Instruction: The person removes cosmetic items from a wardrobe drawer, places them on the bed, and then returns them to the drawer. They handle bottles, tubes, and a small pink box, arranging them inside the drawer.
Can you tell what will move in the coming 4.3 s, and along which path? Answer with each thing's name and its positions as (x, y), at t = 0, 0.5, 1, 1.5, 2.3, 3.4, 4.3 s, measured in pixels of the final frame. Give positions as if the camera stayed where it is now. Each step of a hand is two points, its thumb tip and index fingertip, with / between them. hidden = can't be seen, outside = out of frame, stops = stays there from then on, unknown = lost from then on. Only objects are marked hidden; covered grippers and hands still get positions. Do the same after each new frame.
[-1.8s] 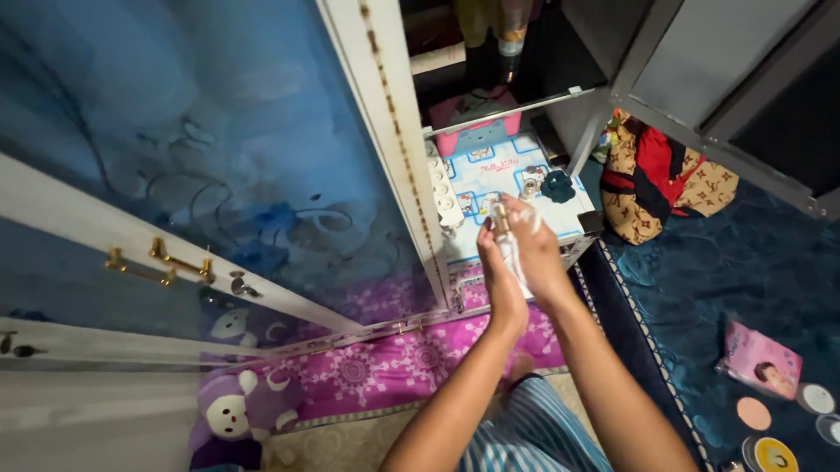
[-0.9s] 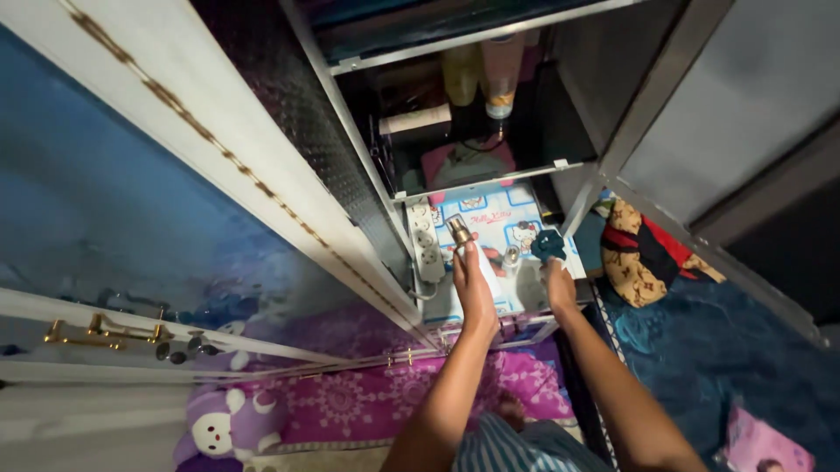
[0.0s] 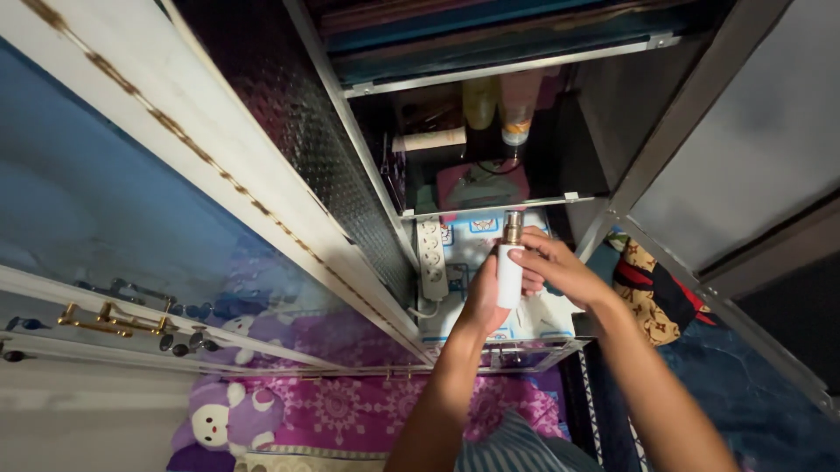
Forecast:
white pump bottle with gold cap: (511, 265) (528, 221) (537, 164) (558, 122) (547, 117) (541, 114) (531, 113)
left hand: (499, 250)/(529, 264) (502, 249)/(520, 260) (470, 236)/(490, 245) (441, 246)/(454, 239) (456, 260)/(468, 253) (467, 261)/(476, 252) (461, 259)/(473, 253)
right hand: (512, 255)/(503, 250) (519, 220)/(528, 209) (529, 179)/(540, 148) (552, 124)/(569, 106) (545, 131)/(558, 128) (538, 131)/(550, 136) (528, 128)/(538, 136)

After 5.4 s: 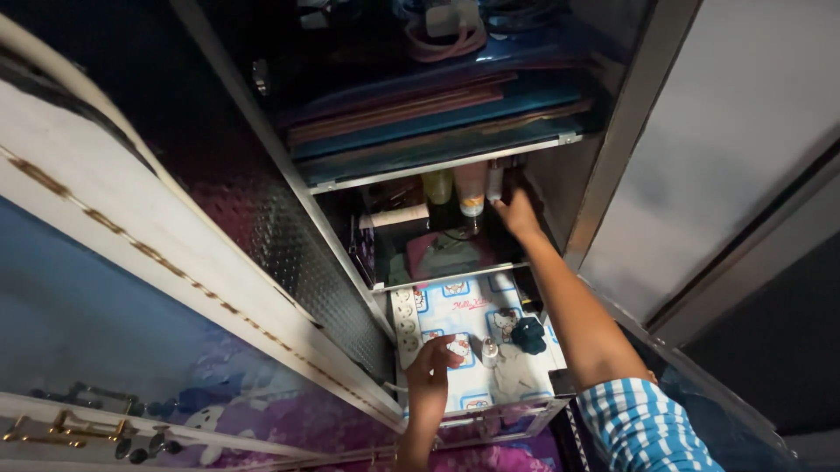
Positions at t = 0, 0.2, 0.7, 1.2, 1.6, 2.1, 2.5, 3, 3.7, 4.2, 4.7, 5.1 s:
left hand: (441, 352)/(453, 342) (437, 365)/(448, 354) (439, 366)/(451, 358) (467, 355)/(479, 349) (479, 372)/(491, 366) (514, 449)/(528, 447) outside outside outside outside (473, 456)/(484, 452) (481, 414)/(487, 411)
right hand: (494, 200)/(506, 191) (490, 200)/(505, 198) (495, 198)/(509, 202) (502, 225)/(517, 195) (516, 290)/(522, 259) (589, 437)/(599, 415) outside outside outside outside (528, 448)/(530, 432) (519, 412)/(520, 380)

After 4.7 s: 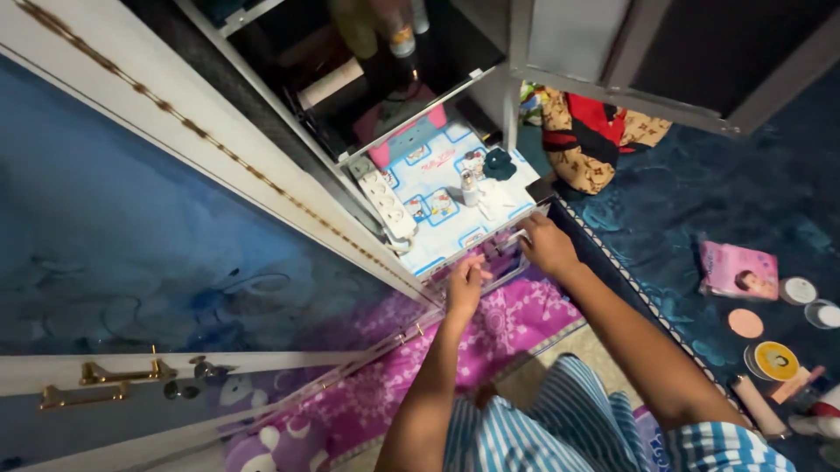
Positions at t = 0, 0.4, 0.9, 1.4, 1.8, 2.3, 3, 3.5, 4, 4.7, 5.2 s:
white pump bottle with metallic cap and label: (470, 189) (470, 189) (466, 190) hidden hidden hidden (459, 167) (426, 162) (444, 150) (438, 163) (423, 163)
crumpled white tissue: (497, 201) (497, 201) (492, 200) (474, 152) (468, 151) (455, 154) (476, 124) (457, 169) (474, 161) (468, 153) (452, 152)
left hand: (476, 267)/(484, 261) (471, 238)/(475, 234) (477, 195)/(448, 180) (493, 187)/(483, 181) (495, 178)/(480, 175) (493, 178)/(476, 164) (459, 172)/(449, 174) (407, 160)/(435, 157) (446, 136)/(459, 125) (441, 138)/(432, 131) (419, 150)/(423, 146)
right hand: (518, 240)/(516, 229) (502, 220)/(494, 195) (495, 219)/(488, 210) (478, 157)/(472, 147) (470, 152)/(467, 149) (465, 156)/(453, 150) (472, 132)/(458, 122) (471, 185)/(462, 156) (457, 155)/(463, 184) (444, 151)/(447, 157) (452, 157)/(443, 151)

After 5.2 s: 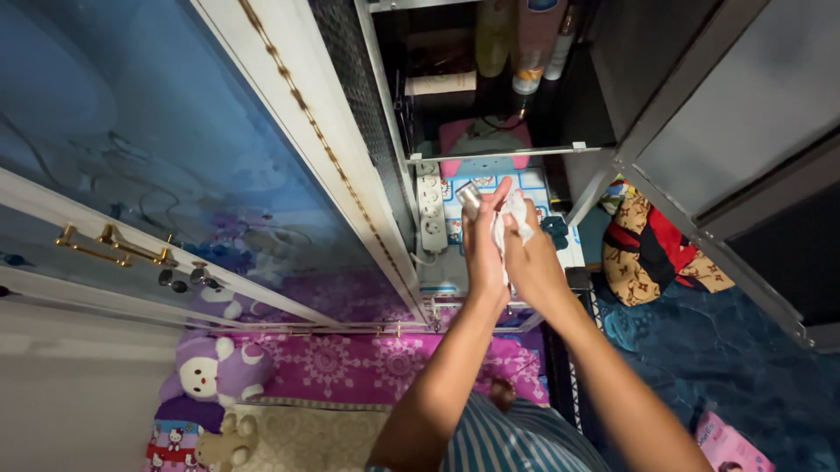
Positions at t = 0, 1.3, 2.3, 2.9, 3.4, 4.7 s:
white pump bottle with metallic cap and label: (480, 214) (524, 233) (472, 217) (506, 212) (534, 252) (491, 205)
crumpled white tissue: (513, 216) (535, 188) (511, 225) (508, 231) (558, 191) (497, 239)
left hand: (483, 202)/(489, 197) (498, 210)/(505, 187) (457, 175)/(453, 166) (470, 177)/(500, 156) (493, 228)/(503, 182) (483, 172)/(494, 159)
right hand: (510, 221)/(505, 209) (513, 189)/(515, 175) (501, 227)/(494, 234) (491, 225)/(511, 174) (548, 173)/(544, 175) (487, 230)/(494, 185)

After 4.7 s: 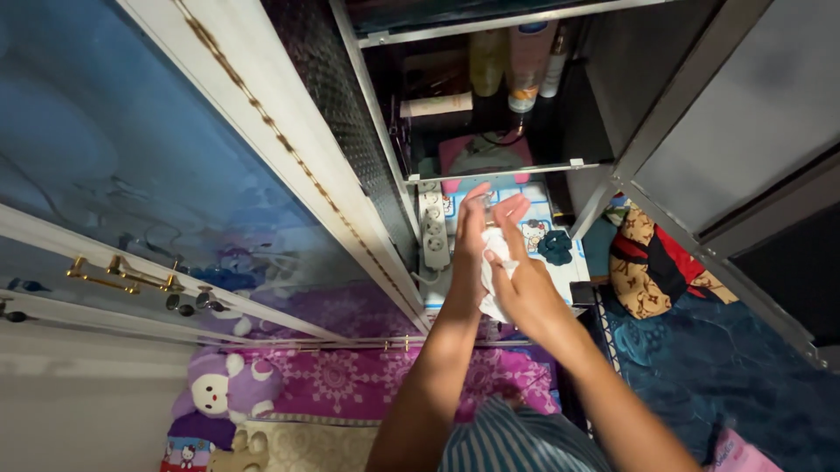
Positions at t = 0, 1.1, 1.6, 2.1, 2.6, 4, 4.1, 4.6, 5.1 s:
white pump bottle with metallic cap and label: (491, 229) (511, 202) (494, 227) (496, 225) (532, 247) (518, 262) (520, 261) (512, 261) (478, 242)
crumpled white tissue: (496, 266) (509, 227) (531, 233) (511, 254) (548, 199) (532, 227) (544, 223) (534, 231) (513, 276)
left hand: (482, 198)/(493, 183) (483, 224)/(491, 196) (478, 191)/(466, 171) (476, 191)/(485, 172) (493, 221)/(509, 190) (498, 213)/(501, 181) (500, 213)/(501, 183) (475, 212)/(492, 199) (450, 214)/(465, 206)
right hand: (486, 258)/(492, 211) (496, 218)/(516, 190) (527, 220)/(515, 221) (496, 234)/(500, 207) (534, 192)/(537, 155) (532, 232)/(535, 222) (543, 220)/(548, 214) (551, 209)/(554, 210) (511, 260)/(506, 249)

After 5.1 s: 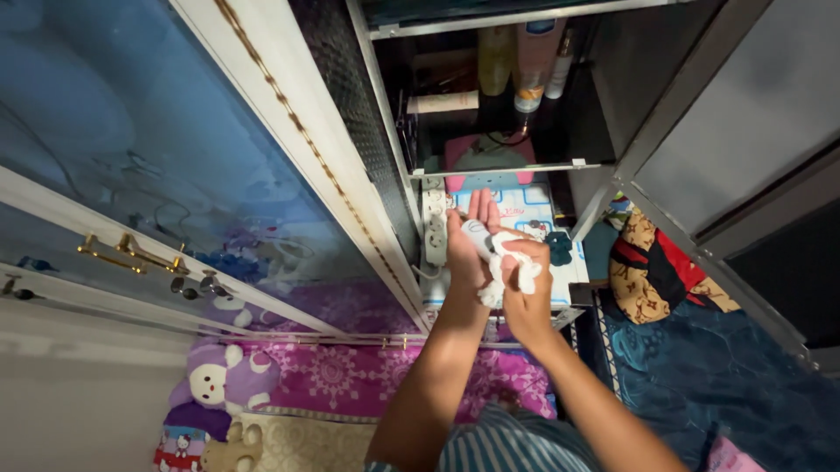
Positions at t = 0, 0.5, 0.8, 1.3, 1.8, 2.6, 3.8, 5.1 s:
white pump bottle with metallic cap and label: (478, 237) (480, 231) (496, 225) (478, 212) (490, 207) (482, 255) (485, 254) (540, 199)
crumpled white tissue: (511, 267) (490, 252) (504, 229) (512, 245) (512, 256) (537, 241) (526, 274) (562, 267)
left hand: (452, 208)/(467, 202) (465, 204)/(478, 188) (467, 214)/(490, 186) (476, 215)/(464, 201) (493, 188)/(512, 191) (469, 237)/(470, 238) (474, 236)/(465, 234) (561, 210)/(530, 182)
right hand: (509, 252)/(505, 242) (485, 244)/(484, 203) (501, 229)/(506, 190) (505, 230)/(494, 206) (494, 246)/(489, 212) (526, 228)/(530, 235) (524, 252)/(519, 260) (534, 212)/(534, 197)

